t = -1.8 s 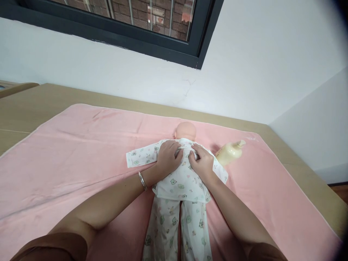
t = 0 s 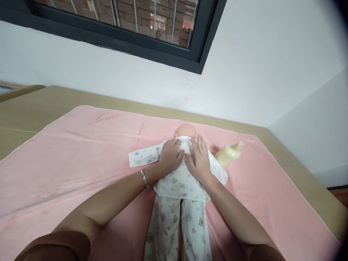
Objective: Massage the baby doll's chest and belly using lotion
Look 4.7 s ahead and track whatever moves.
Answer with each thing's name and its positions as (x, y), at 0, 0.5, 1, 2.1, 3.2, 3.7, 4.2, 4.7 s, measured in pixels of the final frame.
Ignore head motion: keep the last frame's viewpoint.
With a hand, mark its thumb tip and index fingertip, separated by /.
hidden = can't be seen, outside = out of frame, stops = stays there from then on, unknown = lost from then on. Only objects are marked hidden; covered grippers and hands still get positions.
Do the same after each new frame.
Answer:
left hand: (182, 150)/(183, 143) (182, 150)/(183, 142) (182, 150)/(183, 142) (183, 151)/(185, 142) (225, 142)/(228, 144) (205, 151)/(215, 154) (194, 137)/(211, 141) unknown
right hand: (190, 153)/(193, 138) (187, 157)/(184, 145) (188, 155)/(192, 140) (186, 154)/(184, 145) (246, 152)/(235, 143) (219, 155)/(217, 137) (172, 241)/(169, 193) (185, 223)/(182, 175)

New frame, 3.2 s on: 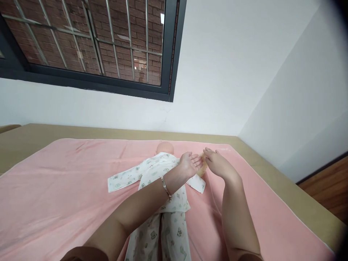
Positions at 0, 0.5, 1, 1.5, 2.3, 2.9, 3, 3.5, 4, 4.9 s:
left hand: (193, 153)/(198, 154) (175, 162)/(185, 163) (159, 151)/(175, 152) unknown
right hand: (208, 157)/(202, 152) (183, 162)/(182, 148) (142, 247)/(137, 198) (154, 226)/(153, 185) (158, 181)/(154, 166) (163, 169)/(162, 159) (160, 172)/(157, 163) (159, 174)/(160, 160) (159, 177)/(160, 161) (164, 166)/(166, 157)

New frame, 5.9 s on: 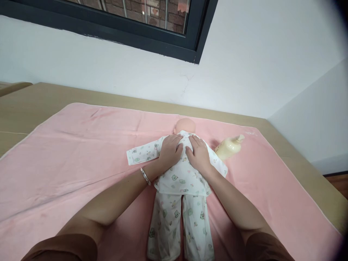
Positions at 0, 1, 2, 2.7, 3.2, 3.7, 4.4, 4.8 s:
left hand: (181, 144)/(184, 138) (179, 145)/(182, 140) (180, 144)/(183, 136) (179, 144)/(182, 139) (179, 144)/(183, 137) (180, 144)/(183, 137) (180, 144)/(181, 144) (180, 144)/(184, 137)

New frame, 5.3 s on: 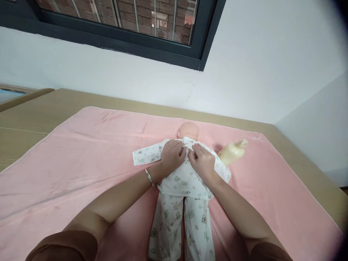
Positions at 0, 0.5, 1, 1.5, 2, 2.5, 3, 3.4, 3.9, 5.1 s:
right hand: (192, 151)/(190, 147) (193, 150)/(190, 146) (191, 150)/(189, 142) (194, 150)/(192, 145) (193, 150)/(192, 139) (194, 151)/(189, 140) (194, 151)/(191, 142) (194, 151)/(192, 143) (195, 151)/(195, 142) (195, 151)/(192, 146)

